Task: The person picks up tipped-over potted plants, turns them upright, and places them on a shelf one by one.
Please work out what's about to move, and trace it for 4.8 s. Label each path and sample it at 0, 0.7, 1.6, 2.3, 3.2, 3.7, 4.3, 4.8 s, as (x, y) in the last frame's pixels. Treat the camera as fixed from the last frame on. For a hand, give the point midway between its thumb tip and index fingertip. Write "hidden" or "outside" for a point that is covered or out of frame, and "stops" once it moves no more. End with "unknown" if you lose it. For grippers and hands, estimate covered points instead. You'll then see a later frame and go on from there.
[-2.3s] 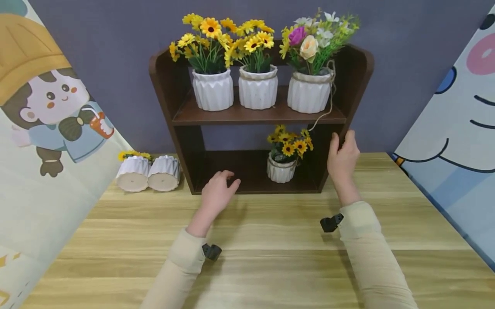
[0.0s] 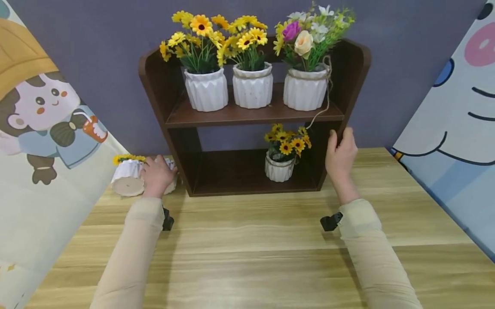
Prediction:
white ribbed pot with red succulent: (168, 173) (167, 175) (159, 186) (153, 196) (157, 197) (166, 202) (198, 204) (225, 192)
left hand: (167, 164) (167, 166) (157, 179) (146, 190) (152, 189) (164, 190) (202, 194) (228, 182)

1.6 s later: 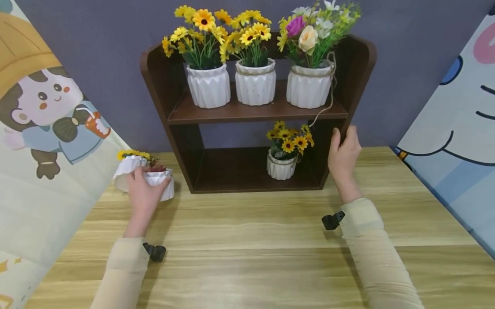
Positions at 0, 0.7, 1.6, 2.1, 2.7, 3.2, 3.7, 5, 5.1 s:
white ribbed pot with red succulent: (160, 183) (155, 193) (159, 193) (167, 199) (200, 201) (227, 190) (242, 175) (259, 162) (259, 162)
left hand: (158, 176) (148, 187) (154, 185) (165, 187) (203, 191) (230, 179) (244, 165) (260, 152) (261, 152)

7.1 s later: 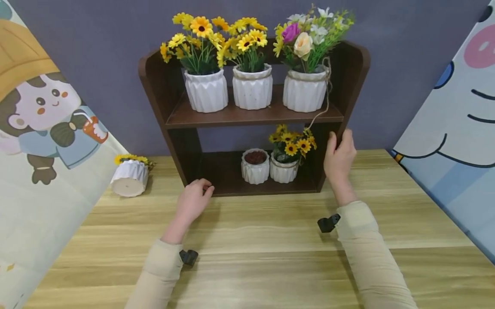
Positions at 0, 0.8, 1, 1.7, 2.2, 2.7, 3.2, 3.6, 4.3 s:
white ribbed pot with yellow daisies and a dark pink rose: (130, 176) (130, 176) (130, 176) (132, 170) (129, 172) (129, 172) (131, 171) (134, 171) (140, 177)
left hand: (214, 187) (162, 173) (153, 168) (140, 166) (139, 169) (139, 173) (134, 176) (131, 176) (137, 182)

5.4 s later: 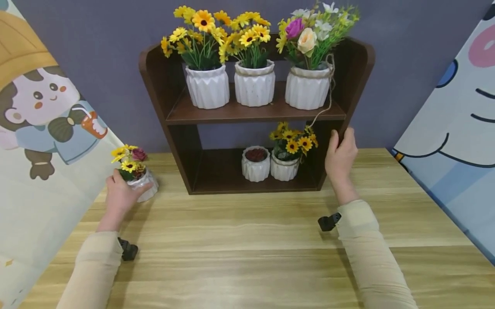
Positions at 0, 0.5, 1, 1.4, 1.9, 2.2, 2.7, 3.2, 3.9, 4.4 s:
white ribbed pot with yellow daisies and a dark pink rose: (138, 179) (139, 178) (138, 183) (140, 187) (145, 192) (160, 196) (184, 200) (211, 193) (224, 174) (223, 165)
left hand: (130, 178) (133, 175) (131, 178) (131, 181) (139, 188) (156, 192) (182, 194) (211, 187) (224, 167) (221, 158)

